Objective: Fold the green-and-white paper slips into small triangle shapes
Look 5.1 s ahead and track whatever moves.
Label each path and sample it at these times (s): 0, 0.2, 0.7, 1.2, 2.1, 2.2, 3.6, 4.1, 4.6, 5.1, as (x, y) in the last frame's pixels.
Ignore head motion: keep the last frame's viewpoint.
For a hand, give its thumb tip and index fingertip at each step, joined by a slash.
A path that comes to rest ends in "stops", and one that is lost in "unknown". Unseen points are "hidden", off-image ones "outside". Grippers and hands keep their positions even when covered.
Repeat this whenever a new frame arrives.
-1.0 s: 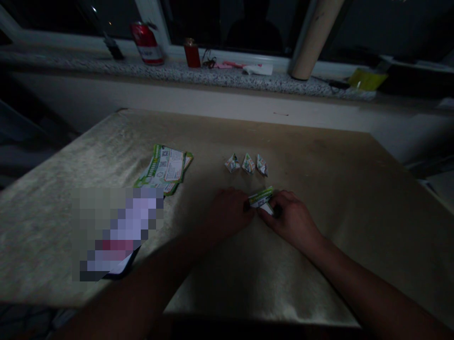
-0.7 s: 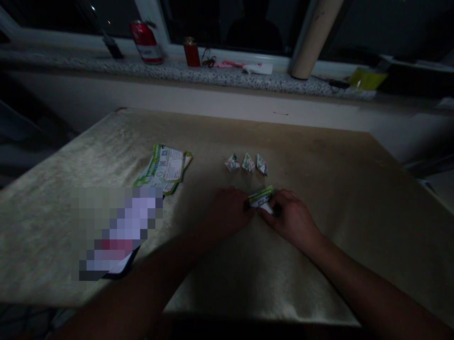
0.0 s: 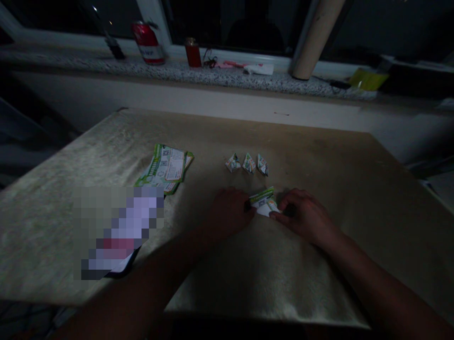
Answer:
green-and-white folded paper slip: (265, 202) (265, 203) (271, 204) (274, 207) (277, 214) (276, 219) (264, 219) (266, 215) stops
left hand: (254, 209)/(247, 209) (254, 209)/(247, 209) (259, 210)/(254, 211) (261, 205)/(254, 210) (257, 209)/(260, 208) (256, 208)/(260, 208) (254, 228)/(248, 227) (254, 222)/(248, 224) (255, 221)/(249, 221) (259, 222)/(248, 222)
right hand: (273, 214)/(281, 211) (277, 215)/(285, 211) (273, 212)/(272, 192) (272, 211)/(268, 204) (276, 213)/(274, 210) (276, 214)/(273, 210) (272, 230)/(268, 228) (270, 223)/(270, 222) (269, 219)/(275, 224) (268, 217)/(270, 220)

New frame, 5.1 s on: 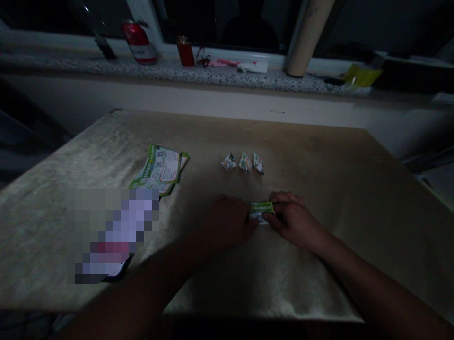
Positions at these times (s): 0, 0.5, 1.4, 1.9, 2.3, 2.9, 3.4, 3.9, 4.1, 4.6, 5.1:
green-and-white folded paper slip: (261, 212) (261, 212) (262, 211) (261, 209) (262, 209) (262, 212) (259, 198) stops
left hand: (255, 220)/(245, 221) (257, 220)/(244, 221) (255, 219)/(244, 220) (254, 219)/(244, 219) (255, 219)/(245, 219) (255, 220)/(244, 220) (253, 206)/(244, 207) (249, 206)/(242, 207) (247, 205)/(241, 207) (240, 205)/(235, 206) (248, 210)/(248, 206)
right hand: (265, 215)/(267, 219) (265, 215)/(267, 218) (264, 220)/(266, 219) (262, 222)/(267, 219) (263, 221)/(267, 220) (272, 219)/(277, 222) (261, 206)/(272, 207) (260, 206)/(272, 207) (260, 206)/(272, 207) (261, 206)/(273, 207) (266, 204)/(271, 201)

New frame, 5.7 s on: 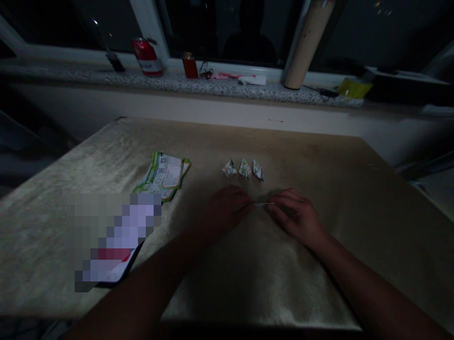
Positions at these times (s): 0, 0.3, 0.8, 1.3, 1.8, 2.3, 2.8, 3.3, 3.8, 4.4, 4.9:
green-and-white folded paper slip: (261, 204) (263, 209) (264, 214) (264, 219) (259, 214) (257, 210) (264, 218) (260, 221) (259, 221) stops
left hand: (252, 207)/(251, 207) (257, 209)/(255, 212) (258, 211)/(257, 213) (261, 212)/(261, 214) (256, 209)/(257, 211) (250, 203)/(249, 206) (260, 214)/(257, 215) (250, 211)/(250, 206) (254, 212)/(252, 213) (250, 220)/(246, 214) (250, 210)/(245, 209)
right hand: (271, 207)/(266, 205) (268, 211)/(269, 203) (270, 212)/(270, 212) (267, 212)/(267, 215) (271, 208)/(270, 212) (280, 201)/(280, 198) (267, 209)/(268, 213) (260, 215)/(258, 214) (260, 216)/(258, 215) (261, 215)/(258, 215) (252, 220)/(257, 216)

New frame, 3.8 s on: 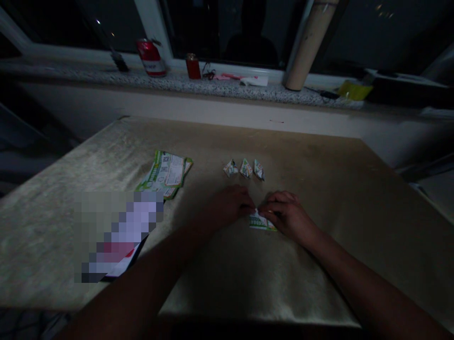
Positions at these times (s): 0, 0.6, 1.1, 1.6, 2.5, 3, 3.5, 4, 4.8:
green-and-white folded paper slip: (260, 220) (259, 220) (257, 218) (258, 218) (259, 218) (261, 217) (262, 221) (262, 210) (265, 218)
left hand: (255, 211)/(253, 212) (251, 219)/(247, 213) (251, 209)/(246, 208) (251, 222)/(249, 210) (253, 218)/(249, 209) (255, 229)/(250, 211) (254, 214)/(251, 215) (250, 205)/(253, 204) (256, 222)/(255, 213)
right hand: (261, 215)/(259, 214) (261, 214)/(259, 215) (253, 219)/(258, 215) (250, 234)/(257, 216) (257, 228)/(257, 217) (263, 223)/(262, 213) (263, 218)/(263, 213) (267, 218)/(263, 199) (272, 220)/(263, 207)

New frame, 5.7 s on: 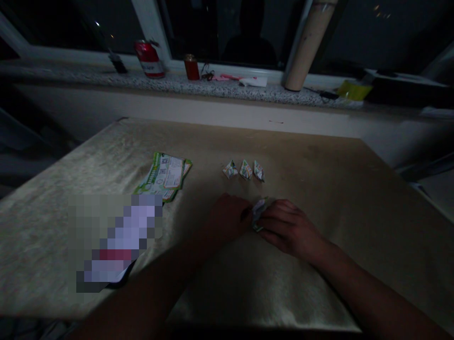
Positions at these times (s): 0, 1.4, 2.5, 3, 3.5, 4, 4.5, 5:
green-and-white folded paper slip: (260, 212) (261, 211) (263, 209) (265, 204) (270, 219) (267, 224) stops
left hand: (253, 213)/(251, 215) (253, 217)/(247, 220) (256, 216)/(254, 218) (270, 239)/(268, 219) (269, 239)/(268, 220) (254, 228)/(262, 221) (259, 229)/(264, 222) (259, 230)/(266, 222)
right hand: (261, 234)/(257, 228) (264, 217)/(269, 217) (267, 213)/(271, 216) (270, 209)/(274, 204) (270, 210)/(272, 209) (272, 213)/(271, 215) (269, 216)/(271, 219) (269, 216)/(269, 220)

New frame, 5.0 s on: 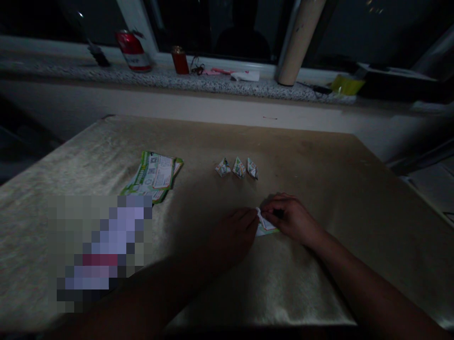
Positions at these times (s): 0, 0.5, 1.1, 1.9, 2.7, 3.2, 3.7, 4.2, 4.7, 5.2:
green-and-white folded paper slip: (264, 223) (262, 224) (261, 223) (261, 224) (260, 224) (258, 217) (260, 222) (262, 227) (261, 228) (264, 233)
left hand: (253, 228)/(260, 220) (253, 228)/(257, 226) (252, 222)/(255, 222) (251, 218)/(253, 217) (250, 219)/(251, 216) (251, 209)/(251, 207) (258, 223)/(255, 209) (261, 226)/(258, 215) (252, 219)/(259, 213) (249, 224)/(266, 220)

